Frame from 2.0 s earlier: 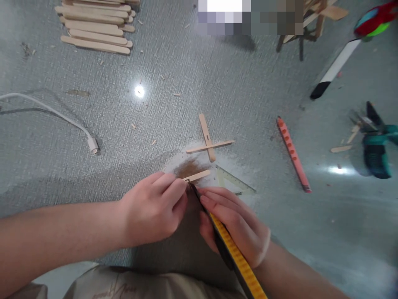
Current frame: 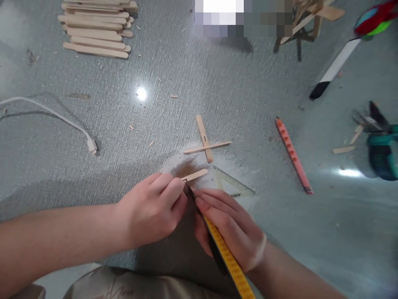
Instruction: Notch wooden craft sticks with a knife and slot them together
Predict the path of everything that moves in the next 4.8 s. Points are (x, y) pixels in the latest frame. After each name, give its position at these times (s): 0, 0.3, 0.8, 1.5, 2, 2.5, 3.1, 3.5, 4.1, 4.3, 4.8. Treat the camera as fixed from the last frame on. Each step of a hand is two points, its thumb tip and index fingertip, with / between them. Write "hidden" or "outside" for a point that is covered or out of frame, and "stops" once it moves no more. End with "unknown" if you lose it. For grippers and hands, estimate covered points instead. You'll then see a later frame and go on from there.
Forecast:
right hand: (203, 212)/(194, 204) (203, 210)/(195, 200) (199, 212)/(193, 199) (200, 210)/(196, 195) (198, 214)/(191, 199) (200, 214)/(192, 200) (199, 212)/(193, 198) (198, 214)/(190, 201) (202, 208)/(193, 196) stops

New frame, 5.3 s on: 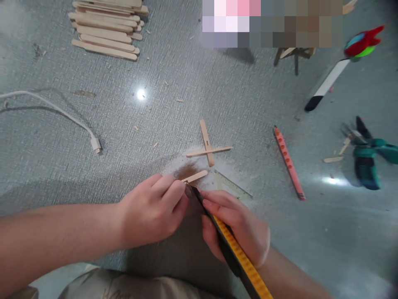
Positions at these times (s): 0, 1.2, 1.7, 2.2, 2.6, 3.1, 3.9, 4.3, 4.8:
yellow and black utility knife: (231, 245) (259, 176) (275, 184) (303, 199) (348, 222) stops
notched wooden craft stick: (190, 179) (178, 176) (179, 176) (180, 178) (183, 176) (188, 176) (177, 168) (181, 171) (187, 172)
notched wooden craft stick: (210, 151) (210, 151) (206, 151) (231, 176) (263, 209) (287, 182) (210, 166) (211, 177) (218, 186)
left hand: (183, 197)/(178, 200) (161, 223)/(153, 222) (162, 190)/(160, 182) (164, 169)/(163, 156) (184, 184)/(194, 171) (194, 193)/(198, 190) (170, 178)/(170, 180) (172, 179)/(170, 178) (183, 188)/(183, 170)
right hand: (205, 216)/(200, 202) (271, 166)/(254, 154) (232, 156)/(214, 150) (240, 178)/(230, 179) (265, 216)/(245, 205) (281, 192)/(259, 187) (224, 182)/(216, 185) (219, 182)/(213, 183) (231, 190)/(226, 187)

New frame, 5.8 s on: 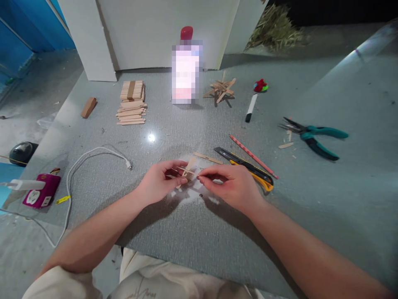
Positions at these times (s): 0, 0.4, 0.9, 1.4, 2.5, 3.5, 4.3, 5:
notched wooden craft stick: (186, 171) (187, 172) (188, 172) (189, 179) (188, 178) (190, 176) (189, 180) (185, 179)
notched wooden craft stick: (187, 171) (187, 171) (189, 171) (189, 178) (187, 177) (187, 178) stops
left hand: (188, 181)/(188, 166) (189, 183)/(188, 168) (191, 186)/(187, 164) (186, 181)/(187, 178) (188, 181)/(188, 179) (189, 185)/(188, 180) (189, 185)/(187, 185) (187, 181)/(185, 181)
right hand: (201, 179)/(197, 180) (202, 177)/(198, 179) (204, 177)/(200, 179) (204, 184)/(197, 188) (198, 181)/(192, 183) (198, 181)/(192, 183) (196, 183)/(191, 187) (208, 162)/(205, 163)

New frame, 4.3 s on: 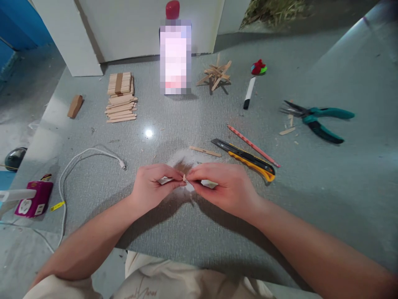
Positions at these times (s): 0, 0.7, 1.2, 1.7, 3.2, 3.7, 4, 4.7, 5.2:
notched wooden craft stick: (185, 178) (182, 176) (182, 175) (182, 177) (178, 181) (188, 178) (188, 183) (188, 188) (188, 192)
notched wooden craft stick: (185, 179) (185, 177) (185, 175) (185, 178) (182, 175) (190, 170) (190, 170) (189, 174) (192, 177)
slotted wooden craft stick: (205, 151) (199, 149) (203, 150) (189, 182) (175, 175) (182, 173) (179, 178) (177, 185) (178, 186)
left hand: (185, 183)/(183, 183) (183, 179)/(181, 179) (181, 177)/(180, 177) (178, 178)/(180, 179) (177, 182)/(174, 184) (177, 185)/(174, 171) (179, 184)/(177, 167) (182, 189)/(189, 170) (182, 190)/(192, 179)
right hand: (192, 180)/(187, 185) (205, 156)/(201, 157) (209, 153)/(206, 156) (186, 188)/(185, 179) (183, 184)/(180, 171) (189, 179)/(193, 158) (190, 181)/(196, 155) (192, 185)/(201, 170) (192, 185)/(197, 178)

